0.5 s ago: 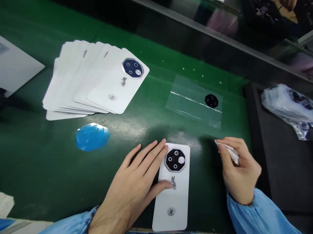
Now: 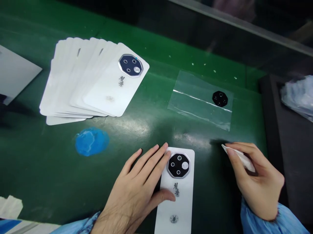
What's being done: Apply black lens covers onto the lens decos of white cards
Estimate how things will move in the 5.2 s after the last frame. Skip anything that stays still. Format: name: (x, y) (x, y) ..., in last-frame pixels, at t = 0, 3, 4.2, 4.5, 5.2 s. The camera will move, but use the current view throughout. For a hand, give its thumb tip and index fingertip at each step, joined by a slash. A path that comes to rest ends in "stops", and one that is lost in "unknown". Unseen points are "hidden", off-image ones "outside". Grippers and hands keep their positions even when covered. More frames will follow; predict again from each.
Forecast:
black lens cover: (220, 99) hidden (182, 167) stops
left hand: (176, 189)/(170, 154) (166, 163)/(149, 114) (177, 177)/(186, 153) stops
right hand: (228, 151)/(228, 150) (227, 206)/(228, 166) (180, 199)/(190, 149) stops

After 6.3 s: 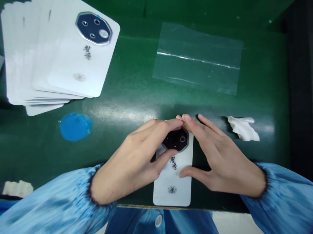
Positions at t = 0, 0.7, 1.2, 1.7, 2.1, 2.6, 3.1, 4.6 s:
white card with lens deco: (174, 165) (174, 165) (173, 165) (174, 164) (175, 178) (174, 183) (172, 183) (173, 187)
black lens cover: (176, 138) (174, 140) (174, 139) (171, 140) (167, 146) (165, 149) (165, 151) (165, 152)
left hand: (171, 148)/(183, 123) (171, 149)/(182, 109) (177, 162)/(174, 112) (175, 157)/(175, 117) (179, 158)/(170, 124) (162, 136)/(169, 125) (172, 152)/(169, 126) (155, 142)/(174, 124)
right hand: (179, 172)/(186, 118) (179, 171)/(175, 133) (180, 155)/(167, 144) (184, 150)/(188, 111) (188, 170)/(192, 119) (186, 169)/(191, 119) (187, 169)/(191, 120) (188, 172)/(193, 120)

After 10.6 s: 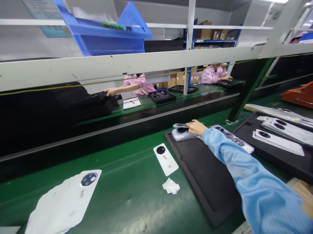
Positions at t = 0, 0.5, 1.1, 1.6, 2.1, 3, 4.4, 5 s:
sheet of six black lens covers: (183, 128) (197, 151) (146, 191) (114, 223) (110, 233) (118, 216) (121, 222) (123, 226)
folded pack of black lens covers: (184, 131) (197, 152) (198, 149) stops
right hand: (186, 130)/(186, 126) (199, 156)/(195, 151) (150, 182)/(150, 181) (119, 212)/(124, 197) (113, 227)/(111, 216) (130, 195)/(133, 190) (146, 214)/(132, 232) (111, 192)/(106, 190)

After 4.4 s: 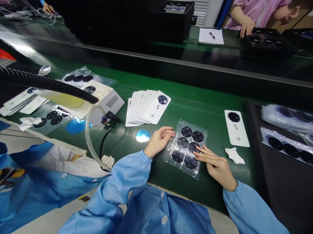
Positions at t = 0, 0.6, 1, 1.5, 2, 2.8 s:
left hand: (174, 132)/(174, 129) (180, 127)/(180, 126) (181, 122)/(180, 126) (179, 122)/(179, 125) (178, 122)/(178, 126) (179, 122)/(176, 127)
right hand: (207, 159)/(195, 160) (185, 123)/(181, 119) (179, 122)/(179, 124) (180, 122)/(178, 124) (182, 124)/(177, 125) (181, 124)/(177, 127)

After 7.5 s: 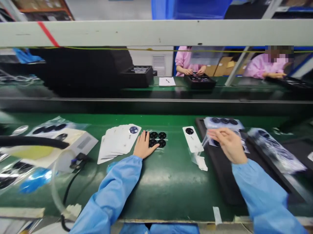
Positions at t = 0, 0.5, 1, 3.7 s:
clear protective film: (202, 147) (186, 157) (156, 192) hidden
left hand: (159, 144)/(149, 132) (175, 157)/(174, 142) (151, 198)/(160, 190) unknown
right hand: (218, 132)/(218, 133) (190, 146)/(186, 144) (154, 194)/(150, 184) (143, 166)/(139, 165)

